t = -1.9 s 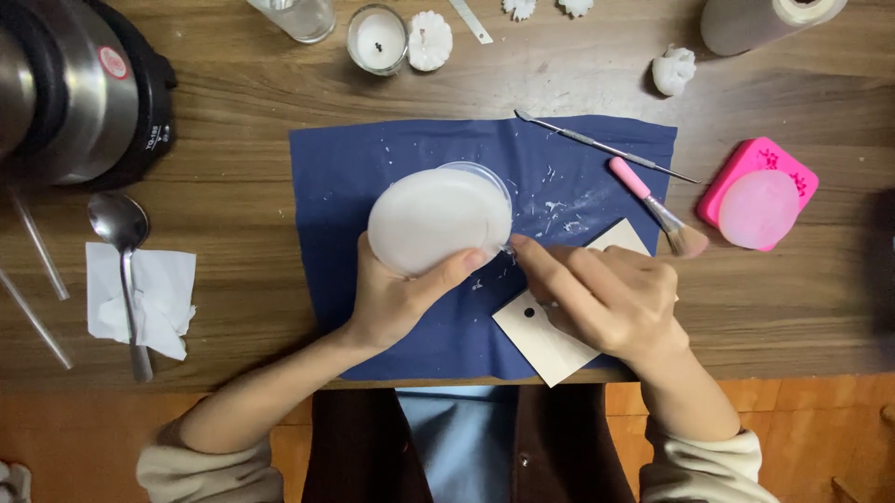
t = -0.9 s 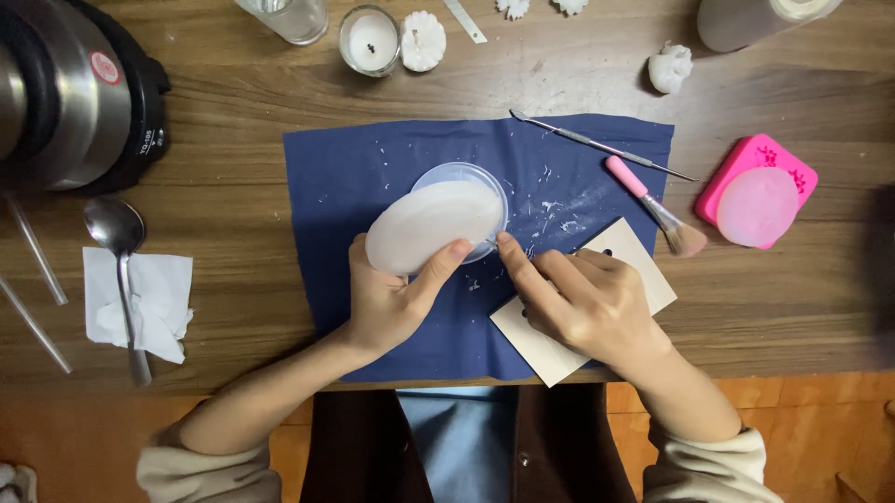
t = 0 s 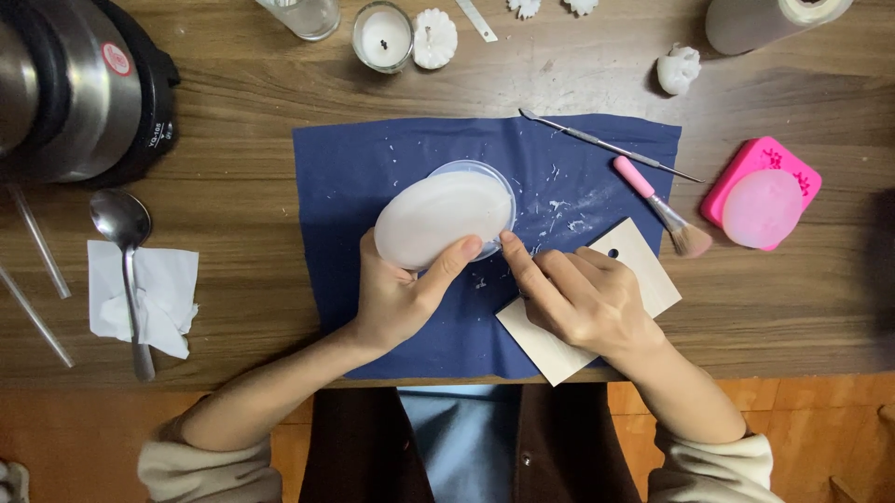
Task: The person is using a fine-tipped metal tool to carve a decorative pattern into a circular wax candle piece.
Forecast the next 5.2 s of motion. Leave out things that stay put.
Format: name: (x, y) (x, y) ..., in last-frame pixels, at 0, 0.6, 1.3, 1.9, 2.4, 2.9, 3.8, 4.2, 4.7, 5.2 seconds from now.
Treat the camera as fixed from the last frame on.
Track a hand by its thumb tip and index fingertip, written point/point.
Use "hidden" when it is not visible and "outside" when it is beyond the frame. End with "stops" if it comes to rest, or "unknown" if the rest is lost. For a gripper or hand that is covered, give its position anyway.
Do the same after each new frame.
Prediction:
metal carving tool with spoon-shaped end: hidden hidden hidden hidden (582, 280) (604, 258) (616, 275) (614, 282) (612, 287) (607, 286)
left hand: (473, 243)/(468, 213) (477, 241)/(473, 213) (484, 242)/(480, 226) (486, 248)/(484, 219) (461, 226)/(463, 195) (468, 245)/(463, 210) (476, 245)/(463, 213) (481, 248)/(464, 214) (487, 250)/(473, 218) (489, 251)/(480, 223)
right hand: (541, 270)/(507, 243) (541, 269)/(505, 242) (539, 267)/(508, 245) (538, 266)/(508, 247) (580, 252)/(553, 241) (579, 217)/(562, 194) (565, 240)/(525, 228) (572, 250)/(521, 226) (549, 243)/(520, 225) (557, 273)/(517, 236)

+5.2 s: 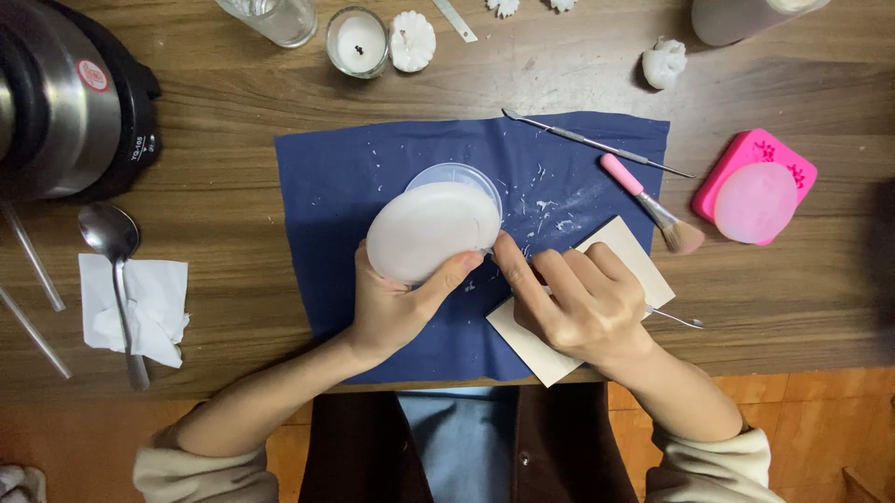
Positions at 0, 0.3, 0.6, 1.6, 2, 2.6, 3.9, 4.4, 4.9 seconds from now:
white round wax disc: (434, 232) (435, 233) (441, 237) (479, 259) (480, 262) (427, 245) (444, 257) (448, 259) (451, 262)
metal carving tool with spoon-shaped end: (592, 288) (590, 287) (592, 285) (582, 286) (590, 282) (569, 319) (552, 324) stops
left hand: (473, 255)/(463, 226) (475, 257)/(465, 226) (483, 266)/(471, 231) (484, 285)/(485, 263) (484, 292)/(483, 274) (449, 244)/(458, 203) (458, 264)/(455, 238) (460, 265)/(457, 251) (466, 268)/(461, 261)
right hand: (541, 275)/(499, 238) (539, 274)/(499, 240) (538, 275)/(510, 255) (519, 263)/(543, 270) (532, 265)/(550, 269) (546, 269)/(519, 220) (507, 276)/(487, 277) stops

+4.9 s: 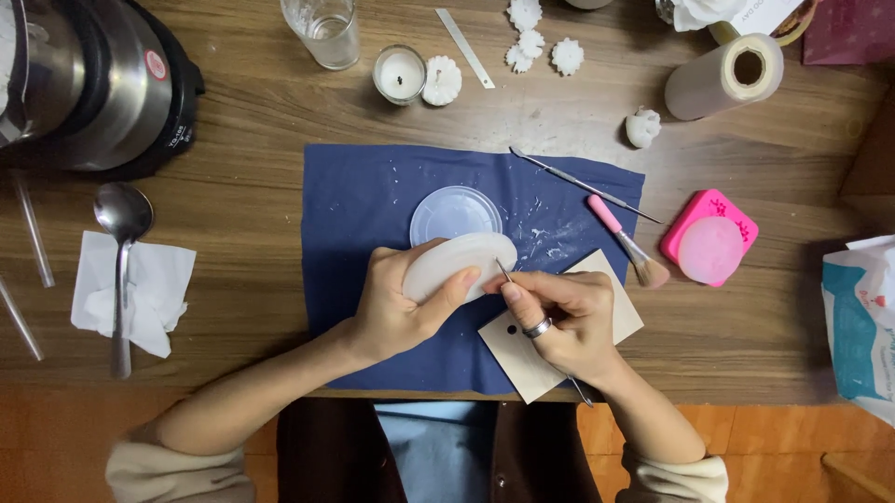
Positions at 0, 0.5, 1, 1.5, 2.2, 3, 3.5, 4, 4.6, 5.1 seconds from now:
metal carving tool with spoon-shaped end: (544, 334) (545, 332) (544, 333) (543, 332) (539, 333) (563, 330) (556, 327) (553, 326) (548, 327) (545, 328)
left hand: (472, 273)/(468, 267) (478, 273)/(472, 276) (481, 274)/(473, 274) (477, 271)/(475, 272) (476, 273)/(465, 280) (468, 255)/(458, 264) (464, 250)/(467, 249) (474, 258)/(476, 247) (475, 263)/(463, 273) (476, 264)/(458, 274)
right hand: (505, 286)/(492, 289) (505, 284)/(492, 285) (503, 284)/(490, 286) (503, 285)/(490, 284) (498, 285)/(484, 284) (536, 297)/(510, 305) (516, 279)/(499, 281) (508, 274)/(494, 282) stops

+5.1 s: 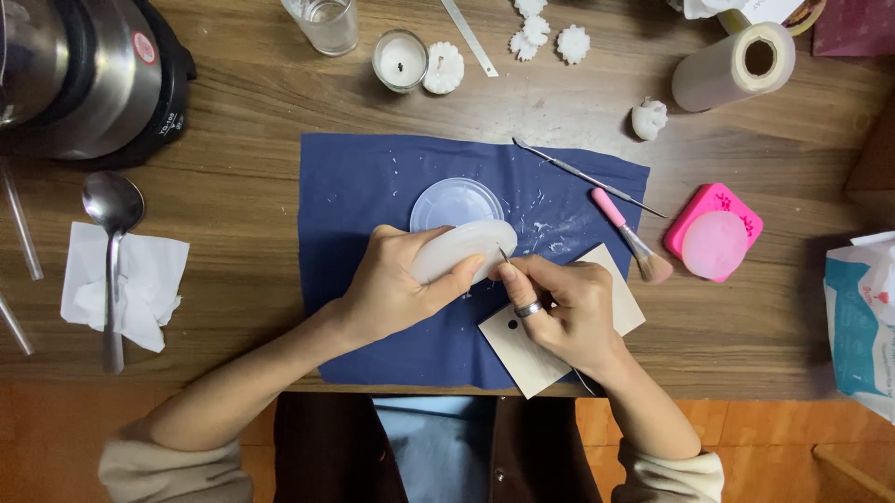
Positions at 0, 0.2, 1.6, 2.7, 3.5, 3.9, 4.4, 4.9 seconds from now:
metal carving tool with spoon-shaped end: (547, 324) (544, 324) (554, 324) (541, 322) (529, 301) (527, 294) (515, 281) hidden
left hand: (478, 259)/(459, 269) (478, 260)/(458, 271) (461, 245)/(475, 241) (492, 268)/(517, 233) (488, 258)/(507, 224) (485, 247)/(502, 218) (481, 243)/(497, 215) (486, 259)/(478, 226)
right hand: (507, 269)/(499, 281) (508, 268)/(499, 282) (505, 276)/(493, 287) (501, 281)/(498, 298) (498, 268)/(495, 289) (490, 266)/(520, 216) (490, 257)/(494, 202) (477, 276)/(482, 217)

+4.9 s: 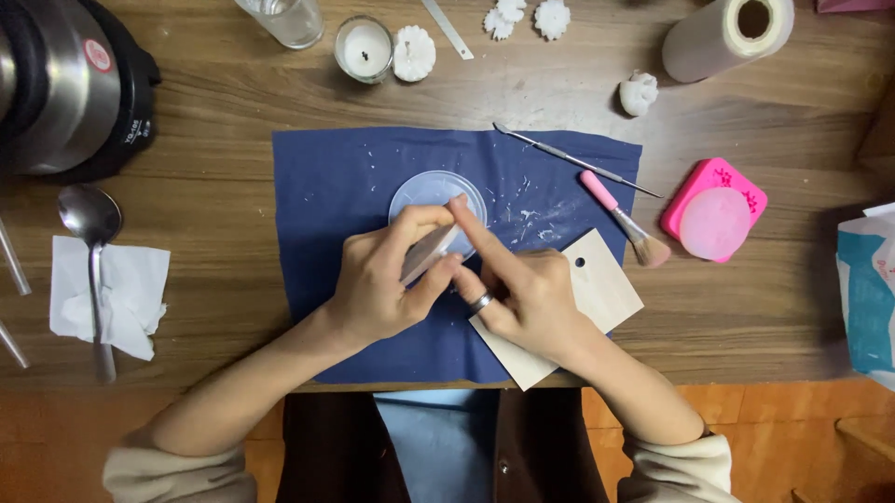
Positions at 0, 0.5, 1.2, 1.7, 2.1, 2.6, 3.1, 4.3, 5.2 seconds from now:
white round wax disc: (431, 251) (442, 241) (447, 232) (433, 237) (432, 236) (450, 247) (457, 250) (450, 251) (426, 224)
metal carving tool with spoon-shaped end: hidden hidden (499, 273) (582, 297) (574, 289) (526, 318) (534, 319) (533, 313) (566, 290)
left hand: (462, 253)/(453, 219) (447, 249)/(457, 209) (441, 245)/(462, 209) (397, 203)/(443, 201) (425, 223)/(449, 200) (452, 254)/(485, 215) (470, 262)/(494, 219) (462, 250)/(466, 217) (425, 209)/(431, 203)
right hand: (457, 270)/(458, 209) (457, 263)/(454, 197) (473, 251)/(467, 188) (523, 227)/(523, 211) (525, 228)/(522, 236) (475, 275)/(462, 266) (480, 274)/(467, 266) (475, 265)/(467, 219) (512, 240)/(523, 255)

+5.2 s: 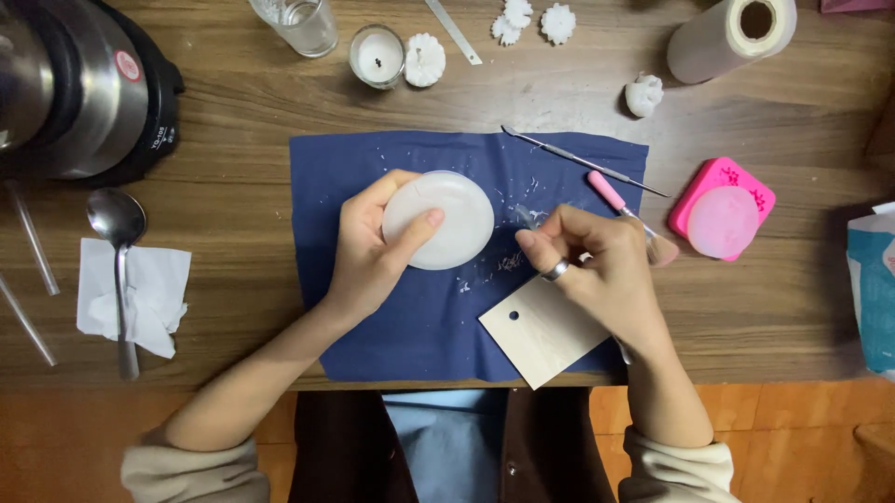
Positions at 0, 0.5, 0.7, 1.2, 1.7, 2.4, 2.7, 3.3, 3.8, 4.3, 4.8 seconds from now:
white round wax disc: (438, 221) (441, 222) (450, 234) (460, 249) (455, 248) (461, 249) (463, 253) (469, 257) (474, 260) stops
metal carving tool with spoon-shaped end: (576, 285) (581, 288) (569, 301) (544, 318) (547, 317) (543, 323) stops
left hand: (438, 207)/(443, 201) (439, 215)/(433, 212) (445, 232)/(436, 223) (484, 253)/(497, 220) (481, 247)/(491, 213) (472, 249)/(489, 216) (473, 251)/(491, 222) (467, 250)/(492, 225) (467, 252)/(494, 230) (469, 252)/(499, 235) (471, 253)/(503, 234)
right hand: (522, 237)/(533, 251) (535, 227)/(523, 247) (524, 241)/(493, 259) (498, 268)/(479, 313) (496, 259)/(485, 295) (491, 260)/(485, 296) (485, 263)/(484, 301) (481, 268)/(477, 305) (482, 270)/(483, 304) (478, 274)/(481, 305) (476, 275)/(493, 305)

